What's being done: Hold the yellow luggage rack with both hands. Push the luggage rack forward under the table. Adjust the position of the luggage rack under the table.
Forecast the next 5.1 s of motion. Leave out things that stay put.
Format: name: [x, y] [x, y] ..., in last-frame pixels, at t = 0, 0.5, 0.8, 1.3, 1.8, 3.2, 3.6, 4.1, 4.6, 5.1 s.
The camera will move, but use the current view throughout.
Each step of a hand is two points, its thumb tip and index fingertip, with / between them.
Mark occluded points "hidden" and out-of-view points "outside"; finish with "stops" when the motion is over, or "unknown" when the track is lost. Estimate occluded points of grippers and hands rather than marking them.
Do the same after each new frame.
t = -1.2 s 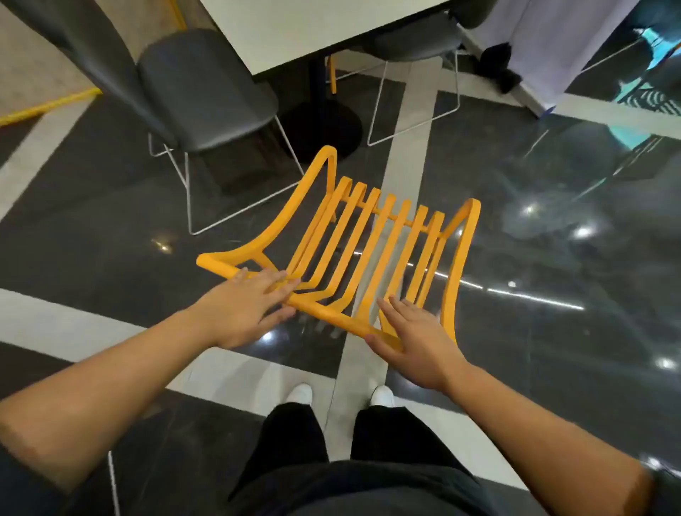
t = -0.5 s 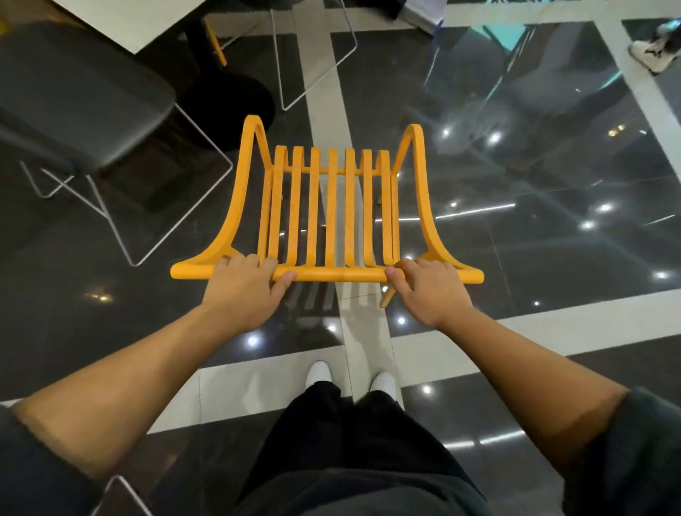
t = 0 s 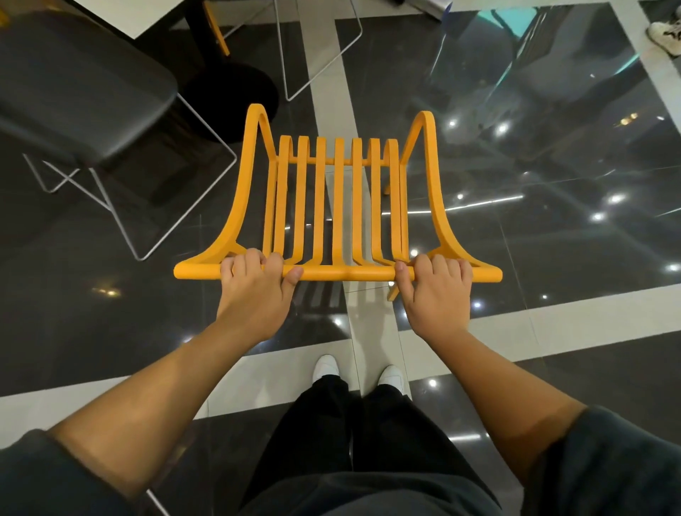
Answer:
yellow slatted chair (luggage rack): [338, 210] [343, 200] [357, 186] [410, 154] [445, 123] [420, 21] [381, 4] outside outside outside
left hand: [292, 268]/[267, 277] [297, 255]/[272, 264] [325, 239]/[301, 253] [387, 198]/[359, 216] [434, 156]/[405, 177] [426, 68]/[412, 95] [398, 41]/[385, 73] [380, 11]/[365, 46] [374, 9]/[361, 45] [374, 12]/[360, 45]
right hand: [406, 263]/[421, 281] [412, 250]/[424, 266] [435, 228]/[446, 244] [478, 174]/[487, 188] [513, 119]/[518, 131] [470, 11]/[474, 24] outside/[450, 5] outside outside outside

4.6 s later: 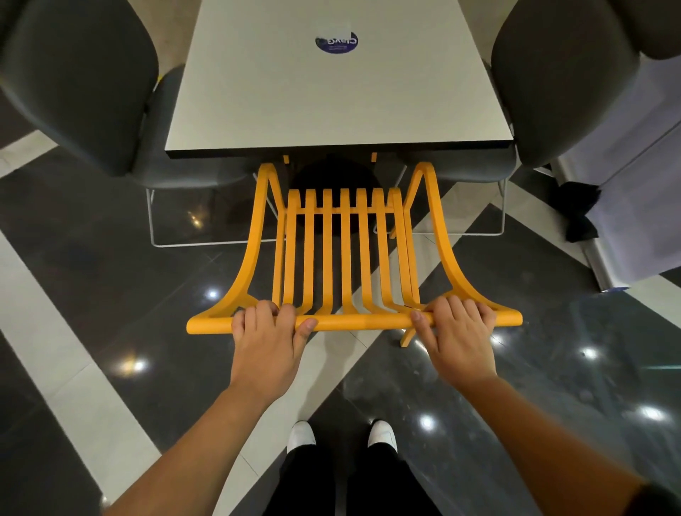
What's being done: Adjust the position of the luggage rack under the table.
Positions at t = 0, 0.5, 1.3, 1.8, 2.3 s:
left hand: [305, 316]/[286, 324] [302, 319]/[284, 324] [293, 335]/[277, 341] [297, 334]/[279, 342] [307, 336]/[290, 344]
right hand: [420, 310]/[435, 323] [419, 310]/[434, 324] [413, 320]/[427, 334] [412, 320]/[427, 332] [425, 327]/[441, 338]

